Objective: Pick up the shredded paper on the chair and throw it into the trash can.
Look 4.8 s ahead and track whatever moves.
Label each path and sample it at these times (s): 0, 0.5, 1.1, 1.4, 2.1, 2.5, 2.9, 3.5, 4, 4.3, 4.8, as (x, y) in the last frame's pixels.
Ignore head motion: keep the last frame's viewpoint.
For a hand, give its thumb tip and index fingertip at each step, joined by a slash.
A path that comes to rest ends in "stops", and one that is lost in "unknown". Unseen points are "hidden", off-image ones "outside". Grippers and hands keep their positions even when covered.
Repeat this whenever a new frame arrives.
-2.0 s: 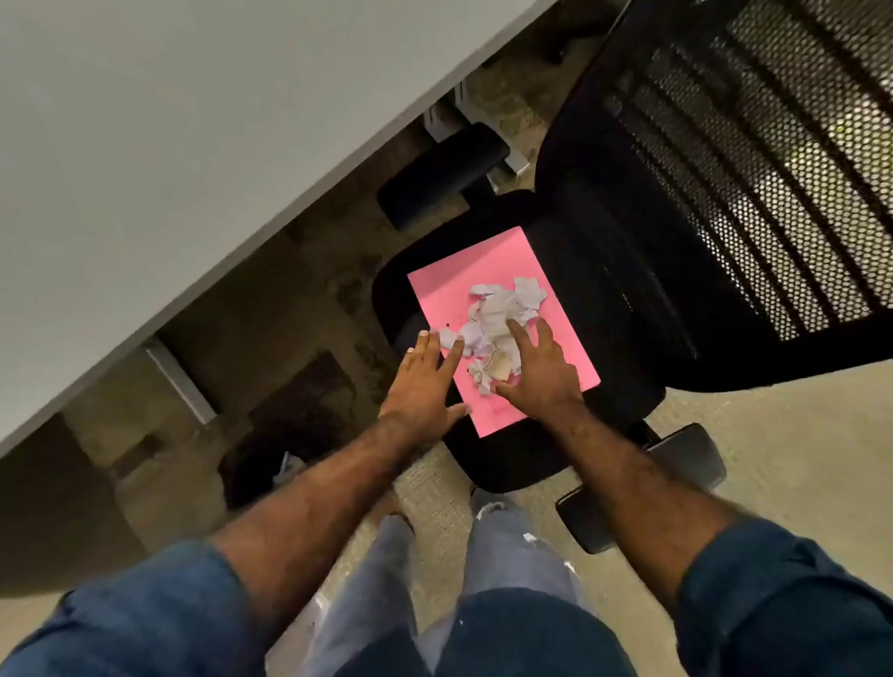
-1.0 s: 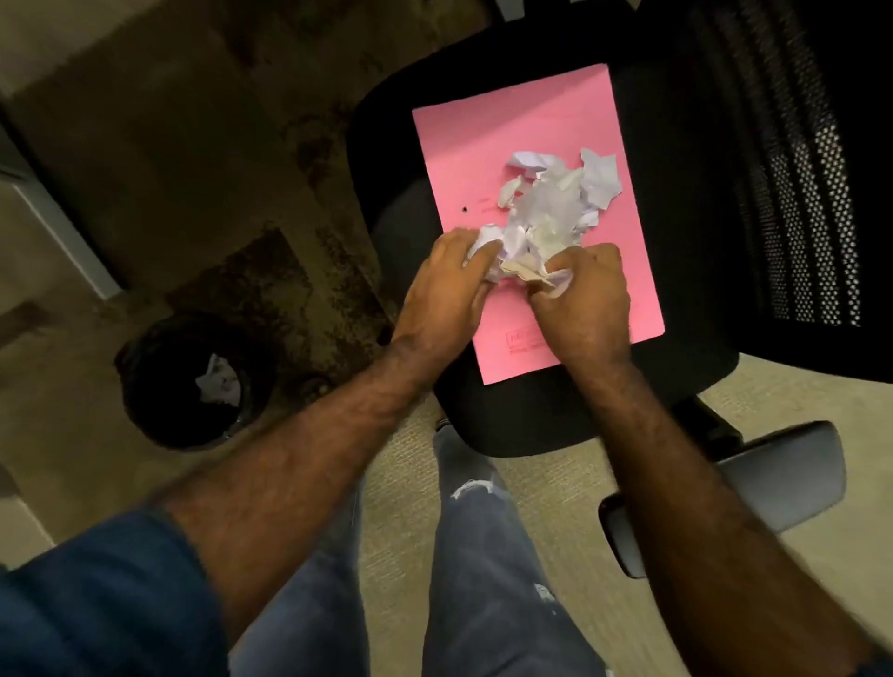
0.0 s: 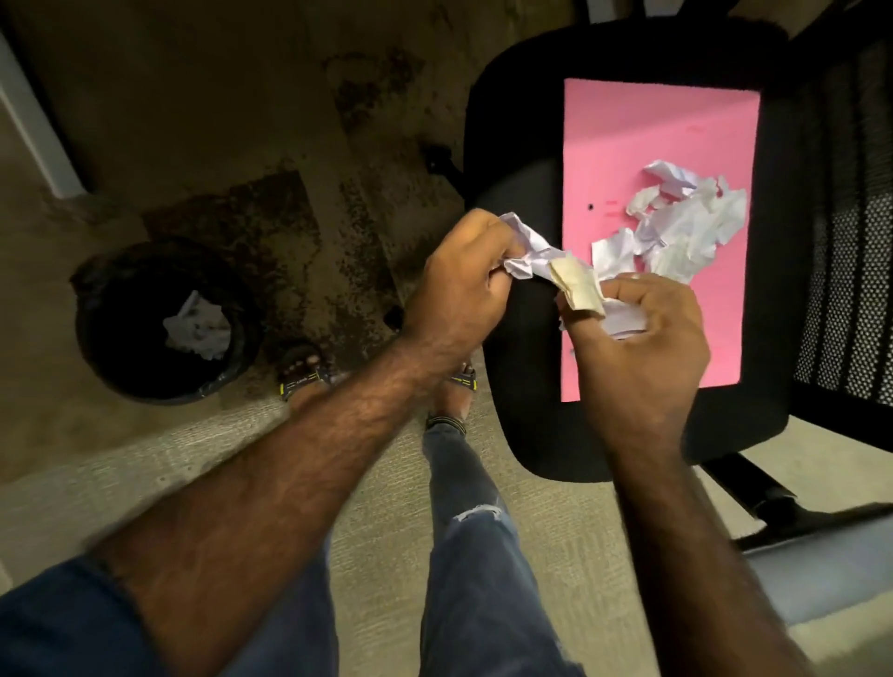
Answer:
bunch of white and cream paper scraps: (572, 279) (255, 284) (66, 347) (75, 333) hidden hidden hidden hidden hidden hidden hidden
folded white paper strip: hidden (541, 263) (541, 263) (541, 263) (541, 263) (541, 263) (541, 263) (541, 265) (511, 276) (479, 282) (316, 278)
small bunch of white paper scraps: hidden (652, 315) (652, 315) (652, 315) (652, 315) (652, 315) (652, 315) (628, 304) (626, 299) (638, 289) (447, 229)
left hand: (492, 267)/(506, 263) (240, 301)/(232, 296) (71, 370)/(60, 351) (82, 372)/(63, 347) (309, 272)/(291, 250) (508, 269)/(493, 227) (526, 285)/(551, 229) (527, 274)/(545, 237) (504, 280)/(517, 245) (473, 289)/(485, 251) (315, 286)/(310, 242)
right hand: (576, 297)/(603, 288) (287, 303)/(292, 278) (71, 352)/(94, 321) (84, 358)/(101, 312) (335, 287)/(342, 238) (538, 255)/(558, 204) (646, 299)/(680, 244) (608, 317)/(642, 268) (627, 302)/(635, 303) (635, 284)/(641, 288) (424, 249)/(426, 252)

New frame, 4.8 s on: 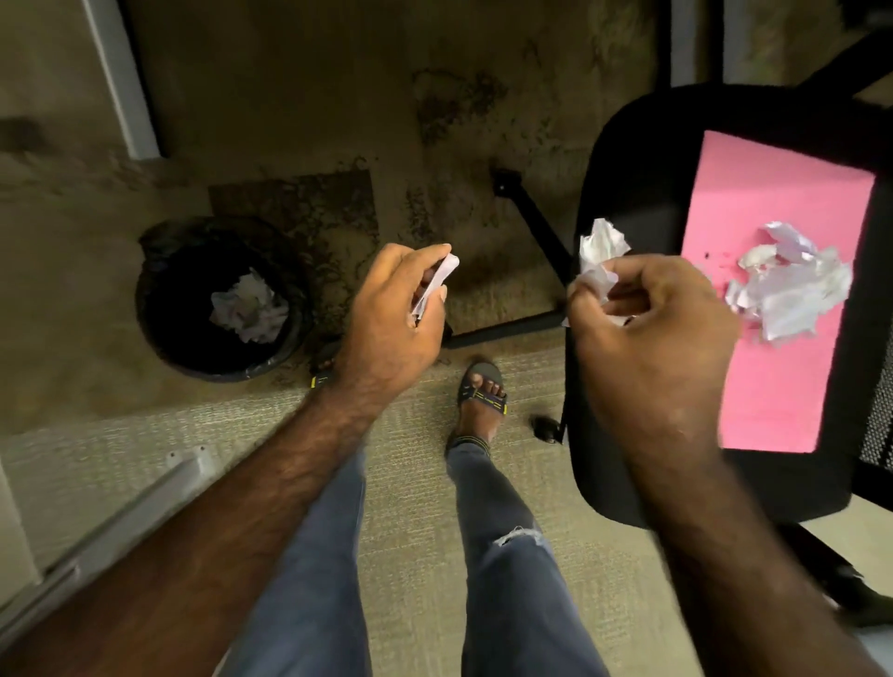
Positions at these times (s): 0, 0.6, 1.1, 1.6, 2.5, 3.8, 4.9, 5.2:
folded white paper strip: (435, 283) (176, 305) (127, 317) hidden hidden hidden hidden hidden
small bunch of white paper scraps: (600, 258) (191, 282) (140, 304) hidden hidden hidden hidden hidden
square white paper scrap: (699, 310) (699, 310) (699, 310) (699, 310) (699, 310) (668, 291) (281, 246) (178, 290)
wad of white paper scraps: (793, 296) (793, 296) (793, 296) (793, 296) (793, 296) (797, 306) (288, 243) (174, 284)
left hand: (433, 292)/(440, 247) (176, 315)/(157, 281) (135, 339)/(104, 312) (226, 318)/(203, 287) (666, 329)/(656, 274) (676, 300)/(687, 271) (282, 259)/(264, 220) (185, 302)/(155, 265)
right hand: (591, 275)/(593, 279) (179, 304)/(191, 297) (135, 327)/(126, 300) (228, 320)/(216, 280) (728, 292)/(763, 258) (791, 303)/(792, 300) (292, 269)/(289, 251) (190, 307)/(181, 290)

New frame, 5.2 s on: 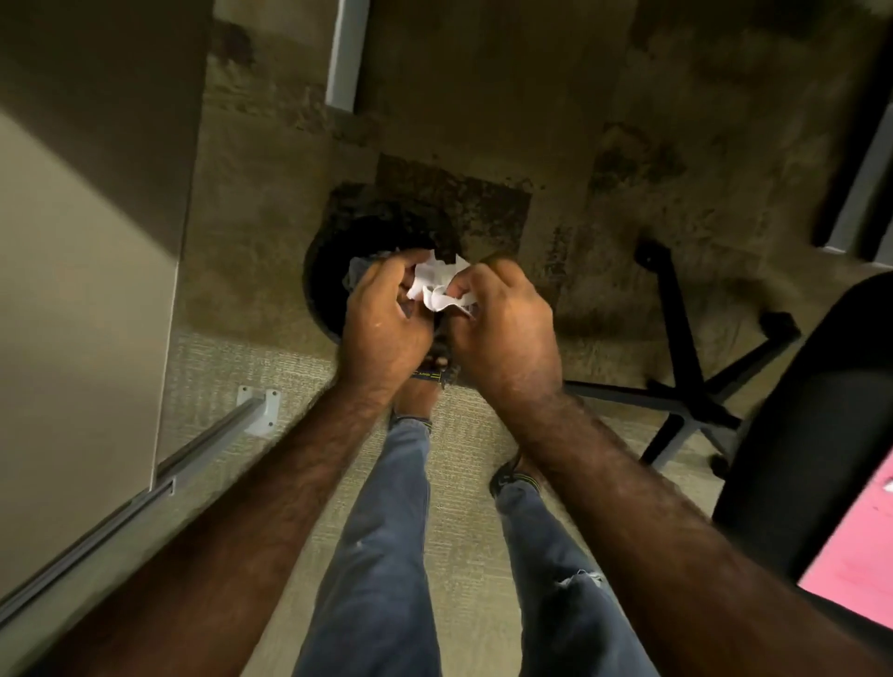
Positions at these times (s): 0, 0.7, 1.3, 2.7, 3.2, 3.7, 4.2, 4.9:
bunch of white and lilac paper scraps: outside outside outside outside outside outside outside (737, 331)
left hand: (434, 297)/(426, 255) (380, 304)/(367, 274) (593, 344)/(594, 309) outside outside outside outside (712, 345)/(726, 325)
right hand: (463, 314)/(459, 294) (406, 320)/(403, 264) (659, 360)/(691, 311) outside outside outside outside (763, 365)/(770, 371)

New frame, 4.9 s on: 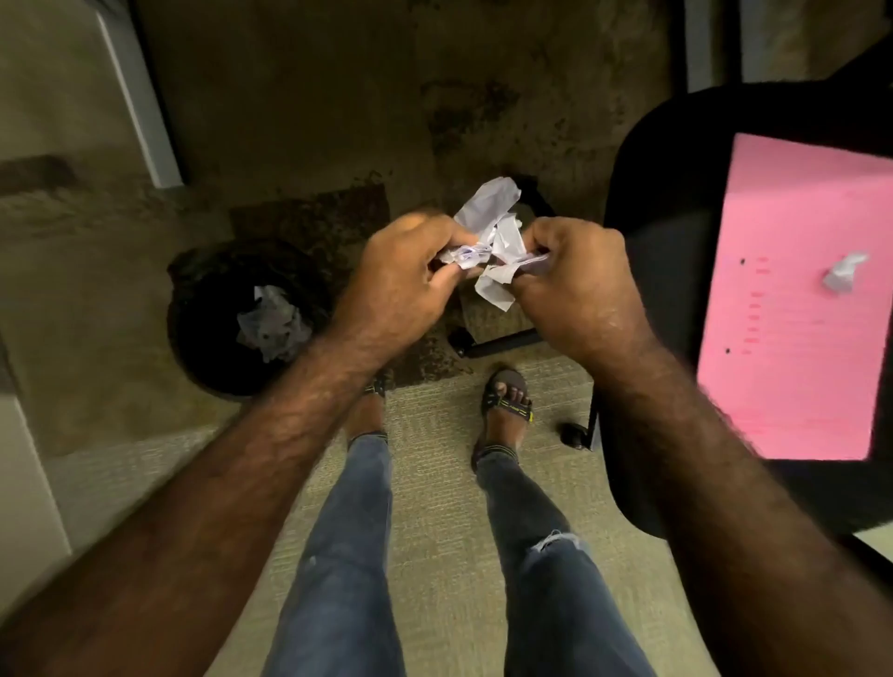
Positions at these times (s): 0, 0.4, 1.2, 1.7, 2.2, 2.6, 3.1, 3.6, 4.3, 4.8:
bunch of white and lilac paper scraps: (491, 244) (284, 281) (170, 332) hidden hidden hidden hidden hidden hidden hidden
small crumpled white paper scrap: (843, 272) (843, 272) (843, 272) (843, 272) (843, 272) (843, 272) (843, 272) (776, 287) (518, 262) (360, 298)
left hand: (463, 269)/(465, 245) (255, 312)/(256, 292) (187, 368)/(158, 336) (261, 328)/(238, 301) (483, 270)/(465, 241) (645, 288)/(630, 260) (733, 285)/(723, 263) (715, 281)/(707, 262) (510, 307)/(521, 225) (297, 320)/(293, 287)
right hand: (514, 268)/(519, 271) (302, 297)/(286, 289) (174, 352)/(147, 313) (265, 317)/(251, 279) (494, 227)/(503, 194) (748, 226)/(755, 200) (822, 279)/(877, 230) (815, 283)/(820, 262) (526, 260)/(534, 205) (287, 299)/(296, 260)

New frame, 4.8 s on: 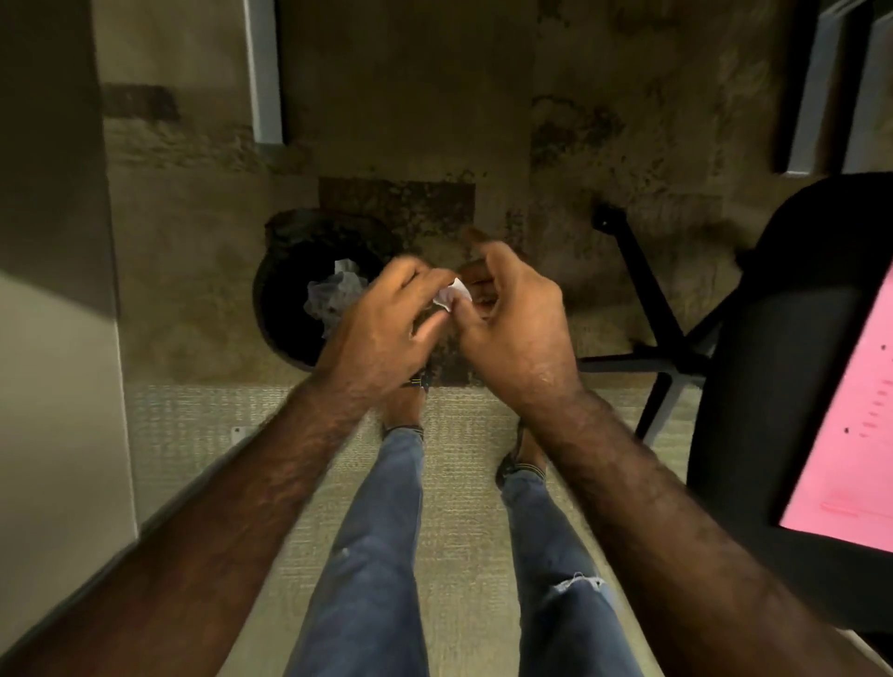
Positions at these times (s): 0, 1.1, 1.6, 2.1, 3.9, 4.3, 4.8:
small crumpled white paper scrap: (452, 295) (412, 198) (412, 198) (412, 198) (419, 234) (358, 266) hidden
left hand: (442, 311)/(450, 278) (444, 320)/(436, 296) (499, 322)/(491, 296) (403, 286)/(385, 261) (356, 289)/(322, 267) (343, 316)/(300, 289) (352, 337)/(303, 302)
right hand: (454, 290)/(467, 254) (541, 326)/(550, 276) (579, 325)/(583, 294) (475, 286)/(470, 266) (426, 240)/(423, 235) (375, 280)/(369, 271) (372, 309)/(353, 281)

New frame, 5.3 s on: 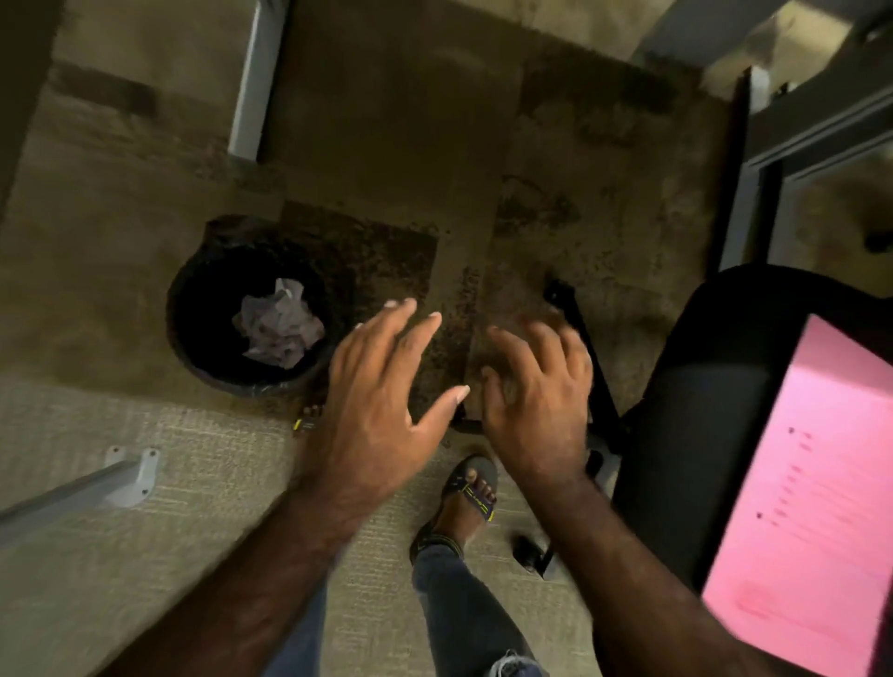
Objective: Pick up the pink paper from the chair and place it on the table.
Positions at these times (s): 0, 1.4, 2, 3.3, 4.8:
pink paper folder: (823, 503) (870, 523) outside hidden hidden
left hand: (460, 387)/(429, 317) (803, 527)/(804, 477) (786, 528)/(842, 474) unknown
right hand: (496, 375)/(504, 332) outside outside unknown

